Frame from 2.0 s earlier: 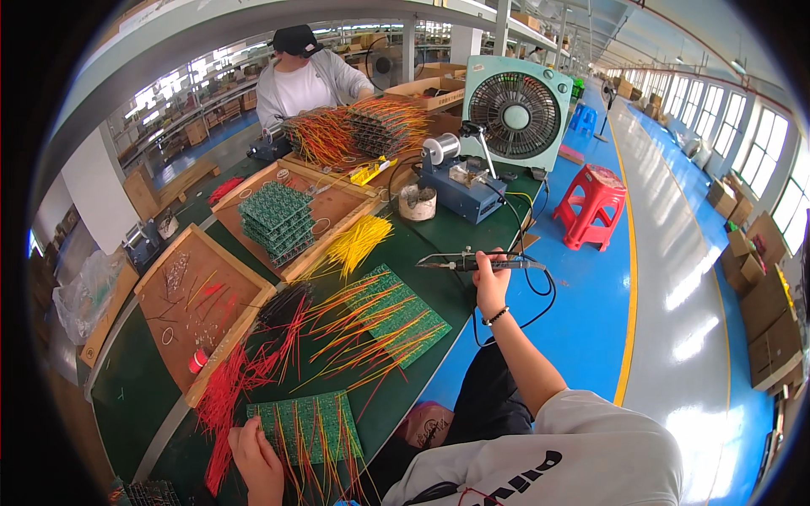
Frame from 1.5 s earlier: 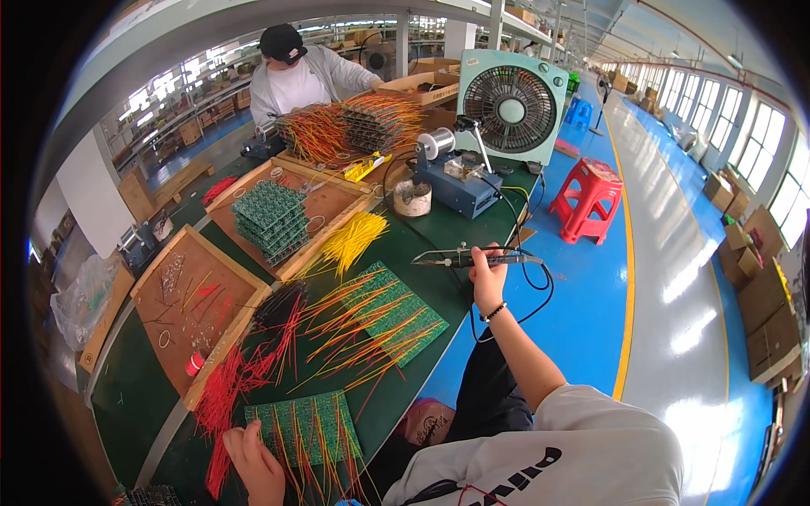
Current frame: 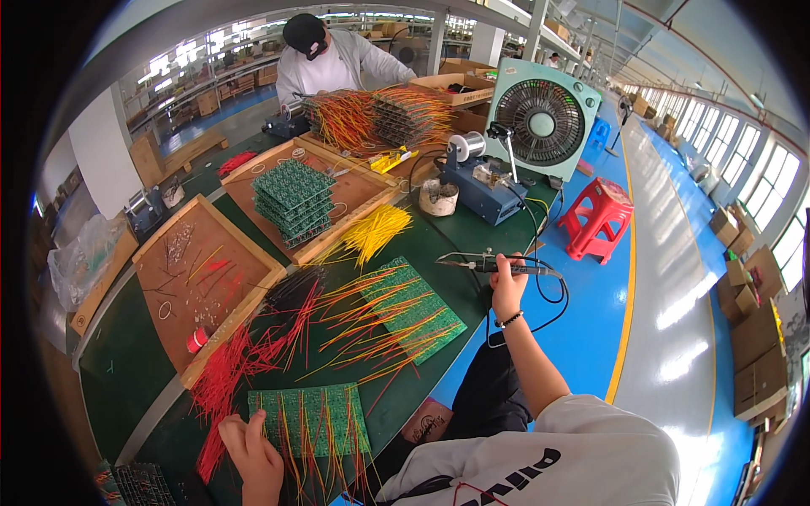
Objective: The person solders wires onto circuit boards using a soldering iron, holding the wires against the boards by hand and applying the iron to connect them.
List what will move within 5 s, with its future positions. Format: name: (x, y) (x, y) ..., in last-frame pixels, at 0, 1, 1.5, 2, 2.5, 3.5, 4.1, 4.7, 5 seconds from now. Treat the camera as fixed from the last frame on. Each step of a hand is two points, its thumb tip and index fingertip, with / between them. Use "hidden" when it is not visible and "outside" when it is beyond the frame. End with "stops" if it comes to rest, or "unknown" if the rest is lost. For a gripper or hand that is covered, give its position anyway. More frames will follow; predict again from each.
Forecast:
soldering iron: (490, 266) (501, 262) (493, 268) (496, 268) (486, 245) (484, 259) stops
bunch of black wires: hidden hidden hidden hidden hidden (303, 274) (295, 259) (289, 238) (304, 226)
left hand: (255, 434)/(257, 411) (268, 426)/(269, 399) (303, 432)/(305, 403) (368, 458)/(356, 423) (286, 446)/(287, 439) (299, 281)/(294, 267) (285, 277)/(288, 257) (289, 250)/(289, 250) (315, 230)/(294, 220)
right hand: (500, 253)/(506, 265) (512, 253)/(517, 263) (507, 258)/(512, 271) (506, 257)/(510, 269) (499, 245)/(499, 248) (495, 254)/(493, 257) stops

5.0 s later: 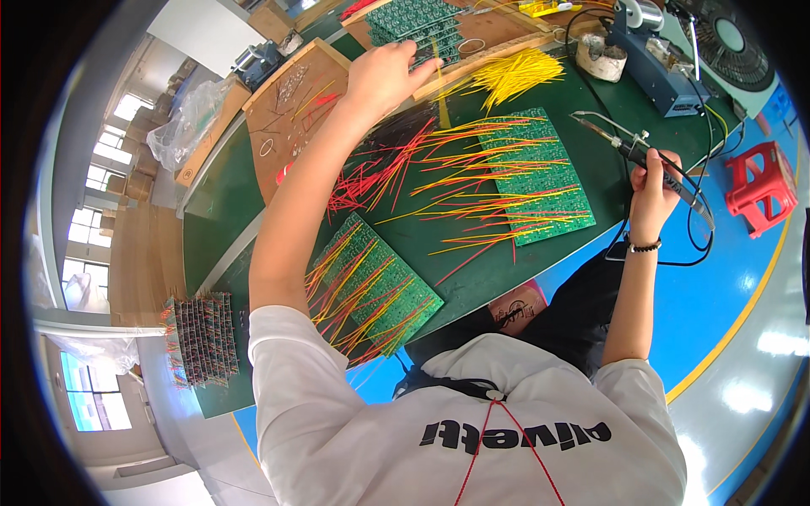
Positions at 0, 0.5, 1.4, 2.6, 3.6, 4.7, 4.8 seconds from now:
soldering iron: (638, 153) (637, 152) (633, 158) (641, 185) (482, 213) (510, 194) (511, 196)
bunch of black wires: (420, 58) (451, 69) (492, 88) hidden (306, 282) (289, 297) (279, 303)
left hand: (433, 64)/(409, 53) (460, 82)/(462, 66) (497, 102)/(491, 94) (451, 244)/(479, 224) (303, 271)/(301, 248) (297, 275)/(296, 260) (290, 277)/(289, 264)
right hand: (654, 151)/(652, 159) (650, 150)/(651, 155) (643, 153)/(647, 162) (664, 183)/(663, 191) (491, 206)/(506, 204) (527, 188)/(534, 193) (527, 188)/(534, 192)

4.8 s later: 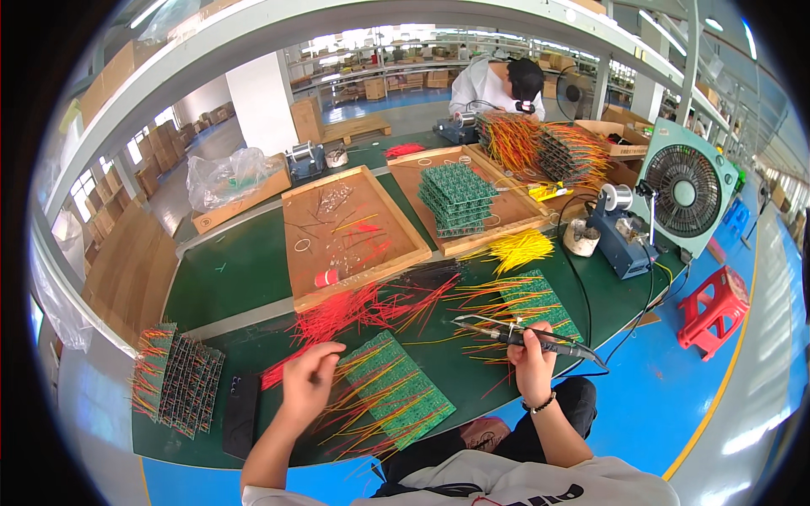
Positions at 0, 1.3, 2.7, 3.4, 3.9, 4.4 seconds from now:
soldering iron: (515, 335) (515, 343) (525, 346) (525, 350) (524, 341) (463, 317)
bunch of black wires: (316, 376) (336, 283) hidden hidden (298, 335) (328, 386)
left hand: (334, 358)/(340, 346) outside/(185, 435) (397, 475)/(378, 403) (313, 468)/(295, 392) (301, 341)/(305, 329) (329, 373)/(331, 364)
right hand: (528, 330)/(531, 333) (523, 338)/(528, 341) (531, 340)/(537, 343) (543, 342)/(542, 343) (545, 331)/(535, 328) (480, 300)/(465, 303)

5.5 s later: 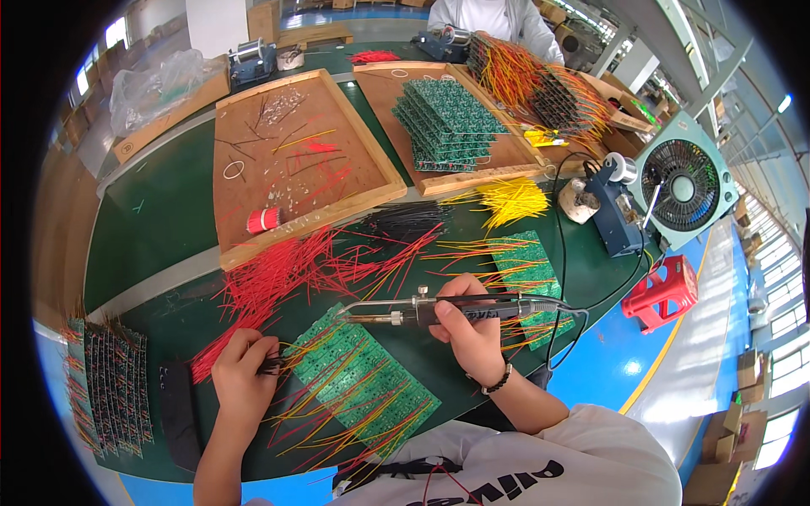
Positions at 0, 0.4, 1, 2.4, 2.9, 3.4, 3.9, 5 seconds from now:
soldering iron: (433, 311) (435, 310) (438, 311) (437, 314) (435, 314) (425, 297) (438, 313) (395, 335)
bunch of black wires: (271, 366) (256, 383) (279, 399) (283, 414) (281, 413) (272, 408) (277, 403) (296, 402)
left hand: (269, 353)/(269, 344) (259, 372)/(250, 359) (277, 386)/(274, 378) (287, 385)/(279, 381) (282, 383)/(278, 376) (283, 382)/(281, 373) (284, 379)/(281, 372) (290, 373)/(285, 374)
right hand: (436, 303)/(446, 301) (440, 301)/(450, 299) (444, 302)/(454, 298) (445, 304)/(454, 299) (443, 303)/(453, 300) (437, 292)/(445, 290) (443, 297)/(460, 293) (399, 316)/(410, 320)

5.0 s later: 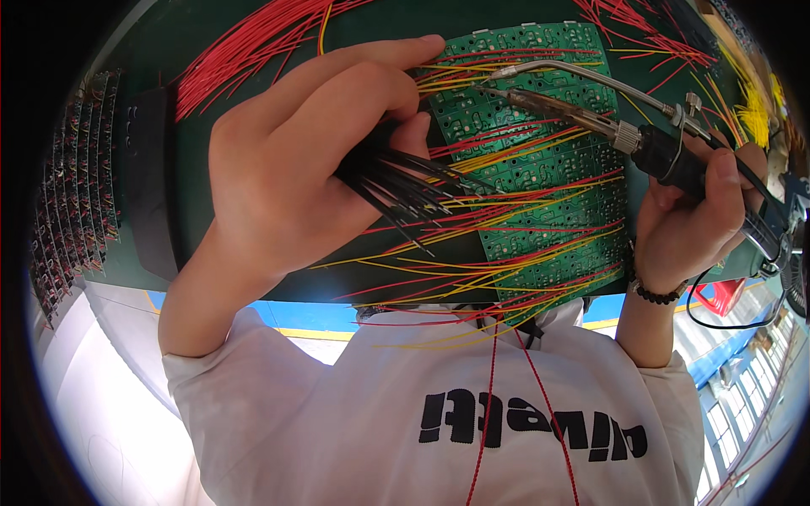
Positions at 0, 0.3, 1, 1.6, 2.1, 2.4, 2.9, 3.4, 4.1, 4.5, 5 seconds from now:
soldering iron: (667, 158) (659, 155) (661, 154) (652, 154) (654, 155) (685, 172) (662, 163) (650, 155) (676, 169) (652, 156) (677, 161)
right hand: (719, 154)/(703, 161) (713, 144)/(705, 155) (700, 144)/(695, 150) (705, 135)/(699, 146) (719, 148)/(705, 150) (739, 159)/(721, 177) (713, 151)/(704, 173) (701, 134)/(697, 159) (725, 150)/(713, 170) (700, 132)/(696, 157) (725, 149)/(705, 163)

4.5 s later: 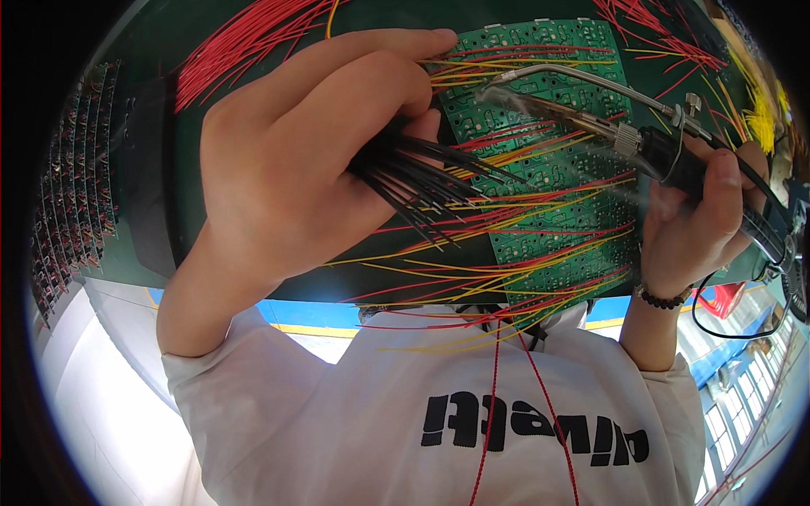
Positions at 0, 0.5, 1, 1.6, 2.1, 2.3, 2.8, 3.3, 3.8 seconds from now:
soldering iron: (666, 158) (689, 164) (688, 175) (716, 198) (717, 194) (713, 191) (689, 184) (676, 171) (674, 171)
bunch of black wires: (405, 168) (410, 173) (395, 152) outside hidden outside (372, 229) (393, 207) (404, 203)
single red wire: hidden hidden hidden hidden hidden hidden (423, 134) (439, 117) (449, 117)
left hand: (405, 98)/(397, 98) (413, 100)/(401, 104) (394, 64)/(389, 66) outside unknown
right hand: (715, 136)/(709, 161) (737, 154)/(717, 167) (742, 165)/(727, 176) (752, 190)/(744, 213) (754, 190)/(745, 210) (756, 187)/(745, 203) (738, 180)/(721, 187) (721, 171)/(711, 169) (726, 159)/(711, 163)

